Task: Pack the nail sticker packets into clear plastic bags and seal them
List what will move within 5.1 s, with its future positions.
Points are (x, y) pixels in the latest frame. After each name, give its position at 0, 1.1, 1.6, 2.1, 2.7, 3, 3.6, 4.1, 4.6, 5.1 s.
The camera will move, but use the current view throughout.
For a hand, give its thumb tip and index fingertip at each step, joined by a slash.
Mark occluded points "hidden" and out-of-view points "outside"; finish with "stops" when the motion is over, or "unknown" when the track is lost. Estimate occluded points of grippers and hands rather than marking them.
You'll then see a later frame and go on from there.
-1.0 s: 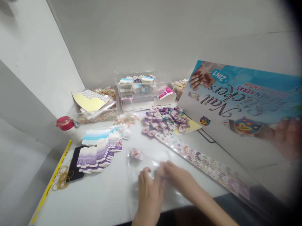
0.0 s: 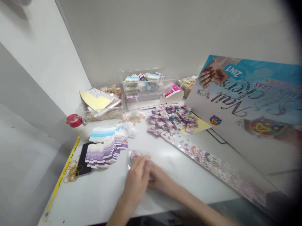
clear plastic bag: (153, 181) (156, 180) (154, 184) (155, 182) (157, 184) (158, 182) stops
left hand: (147, 163)/(151, 160) (127, 157)/(129, 147) (131, 160)/(132, 150) (131, 160)/(129, 150) (126, 162)/(125, 151) (127, 163)/(125, 152) (126, 161)/(125, 152) (127, 162)/(127, 152) stops
right hand: (148, 182)/(140, 171) (141, 174)/(146, 173) (146, 172)/(145, 151) (146, 174)/(145, 149) (162, 166)/(154, 161) (179, 124)/(175, 124) (180, 121)/(179, 121) (174, 122)/(175, 119) (172, 124)/(175, 120) (179, 126)/(179, 119)

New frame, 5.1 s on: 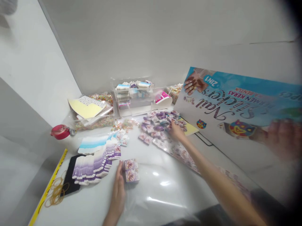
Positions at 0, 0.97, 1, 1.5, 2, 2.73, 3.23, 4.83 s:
clear plastic bag: (153, 191) (150, 194) (149, 195) (151, 194) (152, 192) (150, 187) (149, 186) (152, 192)
purple nail sticker packet: hidden (145, 196) (143, 195) (135, 191) (131, 190) stops
left hand: (120, 175)/(121, 163) (122, 178)/(122, 165) (122, 178)/(122, 165) (122, 178)/(123, 165) (114, 174)/(119, 163) (113, 172)/(119, 163) stops
right hand: (170, 132)/(170, 125) (148, 201)/(143, 188) (146, 202)/(141, 187) (137, 201)/(142, 188) (168, 142)/(165, 142) (167, 130)/(164, 127) (164, 126)/(163, 122) (174, 125)/(176, 119)

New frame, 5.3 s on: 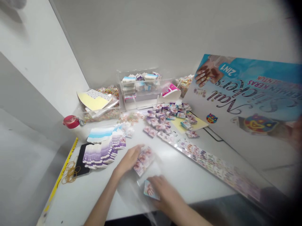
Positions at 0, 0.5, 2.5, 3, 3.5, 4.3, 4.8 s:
clear plastic bag: (143, 180) hidden (138, 183) (145, 183) (150, 180) (146, 173) (145, 178)
purple nail sticker packet: (148, 153) (138, 152) (138, 152) (138, 152) (138, 152) (143, 146) (146, 150)
purple nail sticker packet: (143, 161) (135, 161) (135, 161) (135, 161) (135, 161) (139, 153) (140, 155)
purple nail sticker packet: (139, 168) (131, 169) (131, 169) (131, 169) (131, 169) (134, 161) (132, 162)
blue nail sticker packet: (151, 190) (138, 191) (125, 184) (126, 184) (132, 181) (130, 170) (125, 169)
blue nail sticker packet: hidden hidden hidden (185, 124) (188, 122) (190, 138) (135, 194)
right hand: (155, 201)/(147, 185) (143, 200)/(138, 184) (151, 201)/(135, 201) (187, 123)/(188, 122) (187, 127)/(187, 122) (184, 145)/(187, 140) (137, 199)/(130, 187)

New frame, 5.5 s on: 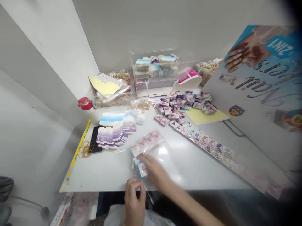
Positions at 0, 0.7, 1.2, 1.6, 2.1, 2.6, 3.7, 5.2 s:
purple nail sticker packet: (156, 136) (156, 136) (156, 136) (156, 136) (156, 136) (156, 136) (156, 136) (149, 135)
blue nail sticker packet: (136, 149) (136, 149) (136, 149) (136, 149) (136, 149) (136, 149) (136, 149) (139, 160)
blue nail sticker packet: (141, 169) (143, 175) (140, 172) (137, 173) (130, 166) (131, 164) (132, 162) (135, 171)
left hand: (140, 185)/(143, 187) (147, 194)/(151, 196) (127, 171)/(126, 157) (137, 181)/(133, 167) (134, 183)/(137, 174) (139, 178)/(139, 170) (151, 191)/(157, 188) (133, 138)/(135, 135)
right hand: (148, 171)/(136, 159) (150, 181)/(139, 168) (143, 180)/(141, 167) (142, 181)/(139, 170) (141, 174)/(136, 170) (142, 175)/(135, 169) (142, 179)/(135, 171) (163, 146)/(159, 145)

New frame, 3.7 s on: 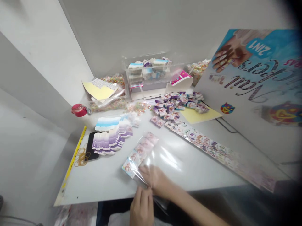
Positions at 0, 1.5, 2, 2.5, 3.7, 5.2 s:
clear plastic bag: (155, 166) (159, 169) (158, 166) (158, 163) (156, 160) (165, 164)
purple nail sticker packet: (151, 139) (146, 138) (141, 138) stops
purple nail sticker packet: (146, 146) (142, 146) (140, 146) (140, 146) (140, 146) (143, 147)
purple nail sticker packet: (141, 152) (139, 154) (139, 155) (139, 155) (139, 155) (144, 157)
blue nail sticker packet: (135, 159) (136, 164) (138, 166) (138, 166) (138, 166) (146, 169)
blue nail sticker packet: (129, 168) (133, 176) (137, 178) (137, 178) hidden (149, 182)
purple nail sticker packet: hidden hidden hidden hidden (200, 105) (154, 139)
left hand: (150, 196)/(156, 193) (129, 142)/(132, 139) (128, 140)/(134, 138) (126, 142)/(133, 140) (127, 142)/(134, 142) (137, 130)/(142, 132)
right hand: (141, 184)/(133, 176) (160, 149)/(156, 148) (171, 143)/(165, 145) (182, 120)/(183, 119) (196, 104)/(197, 104) (157, 145)/(152, 139)

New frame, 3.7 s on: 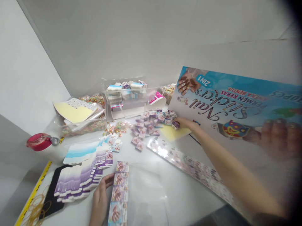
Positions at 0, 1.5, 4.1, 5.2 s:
clear plastic bag: (139, 197) (150, 202) (150, 195) (152, 201)
purple nail sticker packet: (121, 180) (124, 180) (125, 186) (125, 186)
purple nail sticker packet: (119, 194) (125, 196) (127, 202) (127, 202)
blue nail sticker packet: (117, 213) (127, 215) (129, 218) (129, 218)
purple nail sticker packet: (176, 124) (136, 167) stops
blue nail sticker packet: hidden hidden (156, 126) (139, 180)
left hand: (104, 178)/(114, 175) (117, 160)/(123, 159) (113, 165)/(122, 162) (113, 167)/(123, 163)
right hand: (173, 124)/(173, 123) (140, 174)/(134, 167) (156, 127)/(159, 126) (147, 189)/(146, 176)

